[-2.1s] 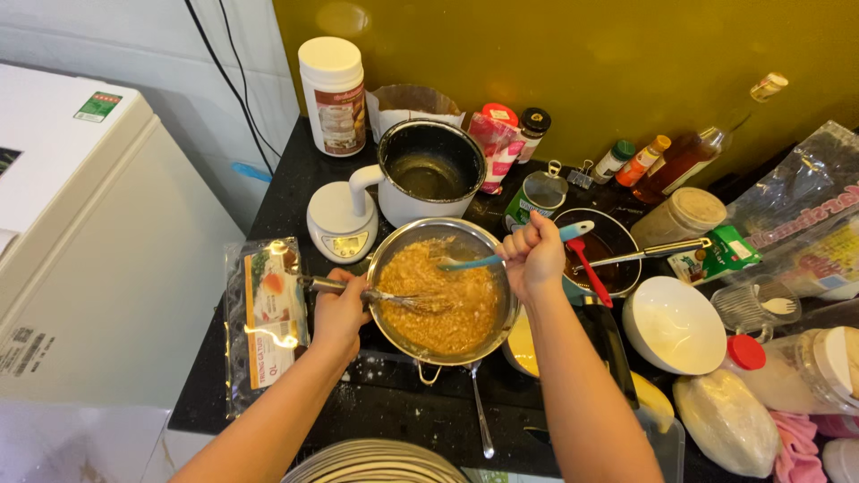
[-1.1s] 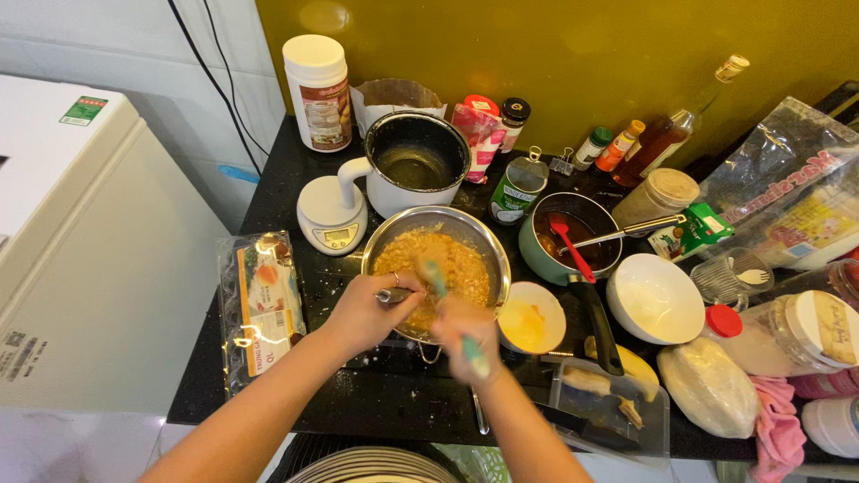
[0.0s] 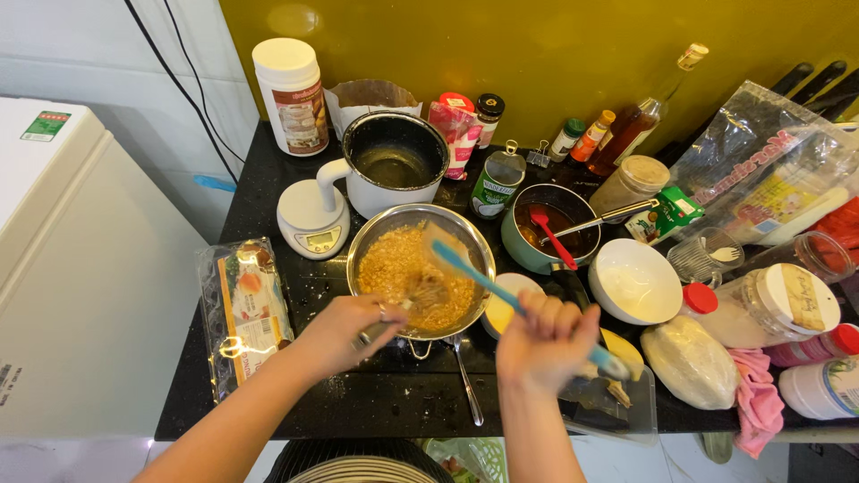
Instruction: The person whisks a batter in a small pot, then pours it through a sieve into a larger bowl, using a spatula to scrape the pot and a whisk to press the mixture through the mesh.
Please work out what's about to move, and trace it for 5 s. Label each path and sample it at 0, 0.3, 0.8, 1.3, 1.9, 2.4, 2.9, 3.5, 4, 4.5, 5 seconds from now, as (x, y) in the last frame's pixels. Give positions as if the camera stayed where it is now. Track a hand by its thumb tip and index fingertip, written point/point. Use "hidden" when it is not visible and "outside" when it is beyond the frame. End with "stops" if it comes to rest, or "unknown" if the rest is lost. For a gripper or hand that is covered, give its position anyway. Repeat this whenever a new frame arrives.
blue silicone spatula: (517, 302) (493, 316) (487, 296) (504, 379) (481, 353) (516, 329) (516, 282) (379, 183) stops
metal whisk: (401, 307) (401, 305) (403, 301) (378, 280) (378, 287) (373, 280) (363, 279) (390, 318) (461, 319) (477, 274) (482, 261)
left hand: (399, 330)/(408, 323) (398, 328)/(404, 318) (397, 326)/(405, 313) (376, 295)/(383, 286) (378, 301)/(386, 293) (369, 299)/(375, 288) (363, 297)/(368, 287) (394, 336)/(369, 329) (456, 383)/(470, 357) (410, 348)/(418, 360) (363, 310)/(373, 320)
right hand: (594, 308)/(560, 339) (561, 332)/(541, 344) (553, 328)/(505, 330) (531, 416)/(522, 419) (486, 398)/(489, 395) (582, 354)/(578, 368) (594, 297)/(582, 316) (388, 225)/(373, 176) (465, 322)/(470, 349) (508, 286)/(524, 279) (483, 294)/(492, 292)

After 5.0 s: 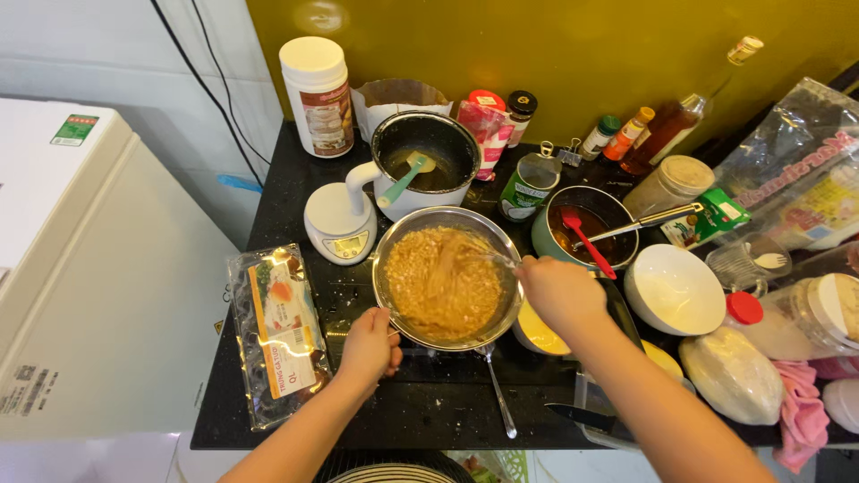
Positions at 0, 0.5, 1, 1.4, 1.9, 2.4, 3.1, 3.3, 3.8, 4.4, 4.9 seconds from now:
metal whisk: (507, 263) (503, 261) (491, 288) (469, 302) (476, 284) (457, 290) (445, 277) (468, 266) (493, 259) (475, 265) (486, 259)
left hand: (385, 311)/(395, 320) (381, 301)/(383, 318) (381, 296)/(385, 313) (384, 294)/(391, 309) (386, 296)/(392, 312) (383, 292)/(389, 308) (385, 288)/(389, 304) (384, 290)/(393, 301) (385, 288)/(391, 303) stops
right hand: (508, 297)/(517, 295) (504, 303)/(512, 304) (498, 299)/(515, 310) (482, 310)/(491, 326) (489, 294)/(501, 304) (480, 302)/(488, 309) (472, 281)/(482, 296) (474, 277)/(487, 289) (478, 282)/(489, 294) (481, 277)/(491, 289) (484, 289)/(489, 290)

